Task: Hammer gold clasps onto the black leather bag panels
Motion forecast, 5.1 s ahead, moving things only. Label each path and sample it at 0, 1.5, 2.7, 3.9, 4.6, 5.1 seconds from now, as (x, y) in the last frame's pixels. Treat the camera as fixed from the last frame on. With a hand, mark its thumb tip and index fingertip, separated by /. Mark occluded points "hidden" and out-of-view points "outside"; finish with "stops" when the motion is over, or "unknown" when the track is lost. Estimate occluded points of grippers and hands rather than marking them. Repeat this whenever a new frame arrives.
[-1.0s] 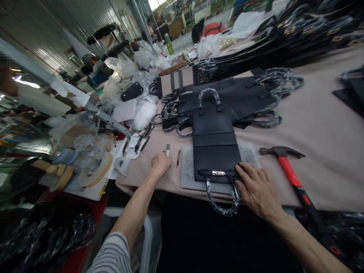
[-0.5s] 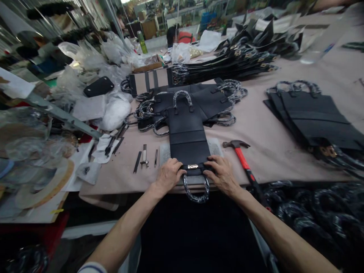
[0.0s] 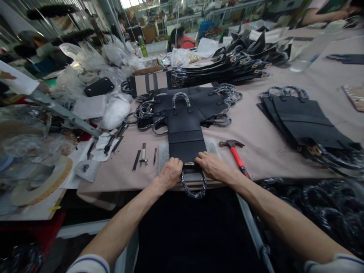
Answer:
flat dark metal punch: (136, 160) (136, 160) (136, 154) (178, 159) (180, 160) (178, 157)
left hand: (177, 168)/(180, 168) (157, 164)/(162, 159) (144, 157)/(140, 159) (185, 162)/(184, 159) (185, 162)/(187, 160) (185, 160)/(184, 158)
right hand: (200, 164)/(198, 165) (204, 165)/(199, 160) stops

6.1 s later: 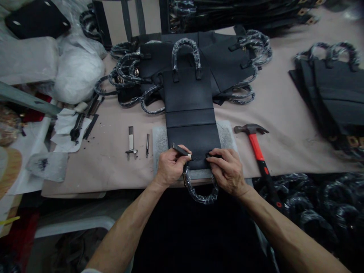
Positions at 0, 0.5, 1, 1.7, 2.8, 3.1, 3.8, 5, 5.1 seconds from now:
red-handled claw hammer: (258, 153) (258, 153) (258, 153) (258, 153) (243, 170) (332, 162) (262, 158) (267, 156) (267, 156)
flat dark metal punch: (182, 151) (183, 151) (187, 149) (193, 153) (191, 152) (193, 153) (193, 154) (189, 155) (187, 151)
left hand: (189, 156)/(190, 152) (190, 156)/(192, 153) (192, 156)/(195, 152) (195, 158)/(198, 156) (193, 159)/(197, 156) (194, 159)/(197, 157) (194, 159)/(197, 157) (194, 158)/(196, 156) (192, 156)/(195, 155)
right hand: (213, 164)/(206, 161) (213, 163)/(206, 161) (213, 162)/(207, 160) (214, 163)/(208, 160) (273, 194)/(275, 200) (340, 212)/(320, 212) (281, 190)/(277, 190) (218, 160)/(211, 151) (216, 161)/(211, 152)

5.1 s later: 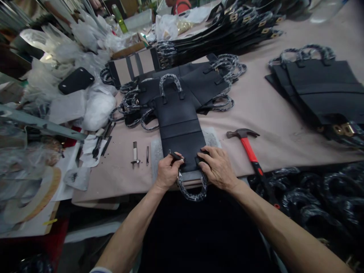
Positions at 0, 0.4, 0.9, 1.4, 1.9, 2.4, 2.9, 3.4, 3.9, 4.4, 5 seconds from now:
red-handled claw hammer: (251, 154) (251, 154) (251, 154) (251, 154) (251, 154) (251, 154) (249, 154) (228, 151) (219, 163) (229, 142) (244, 148)
flat dark metal punch: (176, 155) (169, 153) (179, 157) (184, 155) (185, 152) (187, 158) (186, 159) (186, 158) (185, 160) (185, 157) (184, 157)
left hand: (181, 160)/(182, 158) (178, 157)/(178, 155) (185, 161)/(186, 158) (187, 159)/(189, 156) (188, 158)/(189, 155) (188, 160)/(190, 158) (189, 161)/(191, 158) (189, 161)/(191, 158) (188, 162)/(190, 159) (187, 161)/(192, 159) (188, 158)/(188, 156)
right hand: (201, 162)/(198, 155) (200, 163)/(197, 155) (200, 163)/(198, 154) (200, 163)/(197, 155) (200, 163)/(197, 155) (202, 165)/(200, 154) (249, 166)/(251, 165) (234, 172)/(241, 178) (228, 176)/(237, 181) (236, 154)/(235, 163) (196, 167)/(191, 155)

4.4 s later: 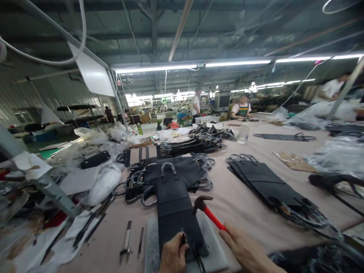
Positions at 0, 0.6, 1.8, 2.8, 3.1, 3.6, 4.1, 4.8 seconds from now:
red-handled claw hammer: (216, 221) (233, 230) stops
flat dark metal punch: (183, 237) (181, 234) (136, 238) (137, 244) stops
thin round metal punch: (140, 241) (140, 241) (140, 241) (164, 233) (173, 230) (177, 236) (178, 237) (183, 241)
left hand: (185, 245)/(189, 243) (186, 238)/(186, 238) (134, 246)/(131, 246) unknown
right hand: (221, 231)/(224, 242) (194, 254)/(188, 236) (193, 254)/(189, 238) (192, 253)/(190, 235) (194, 254)/(189, 236) (194, 254)/(190, 236) (194, 254)/(190, 236) (232, 243)/(235, 241)

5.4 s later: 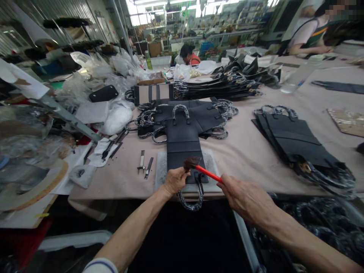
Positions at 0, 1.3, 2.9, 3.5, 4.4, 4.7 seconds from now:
black leather bag panel with handles: (184, 147) (183, 149) (280, 105) (297, 134) stops
black leather bag panel with handles: (202, 116) (202, 116) (202, 116) (202, 116) (198, 118) (199, 132)
red-handled claw hammer: (212, 175) (235, 171) stops
thin round metal punch: (187, 171) (187, 171) hidden (154, 156) stops
left hand: (188, 172)/(191, 172) (189, 172)/(191, 173) (269, 82)/(262, 89) (181, 172)/(182, 165) (178, 172)/(179, 164) (176, 182)/(178, 181)
right hand: (221, 181)/(227, 188) (202, 177)/(201, 166) outside/(362, 164) (258, 160)/(258, 154) (205, 125)/(203, 127) (216, 134)/(215, 139)

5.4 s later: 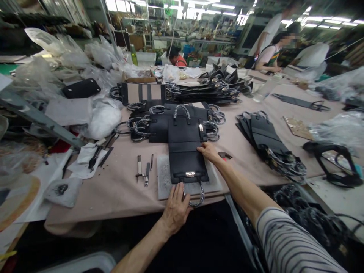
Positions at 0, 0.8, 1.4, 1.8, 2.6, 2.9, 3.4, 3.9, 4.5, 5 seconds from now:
black leather bag panel with handles: (187, 149) (239, 177) (261, 179) (238, 177) (223, 161) (209, 155) (199, 153) (200, 151) (201, 148) (198, 146)
T-shaped steel punch: (139, 167) (139, 167) (139, 167) (140, 167) (154, 164) (167, 169) (168, 178) (171, 180) (171, 188) (172, 182)
left hand: (189, 204)/(190, 194) (193, 209)/(197, 203) (171, 179)/(174, 177) (137, 168)/(135, 170) (162, 167)/(158, 166) (176, 173)/(174, 170) (178, 179)/(177, 176) (180, 181)/(179, 178) (179, 182)/(181, 180) (179, 180)/(181, 177)
right hand: (198, 148)/(199, 147) (198, 182)/(197, 174) (199, 180)/(199, 176) (198, 179)/(198, 173) stops

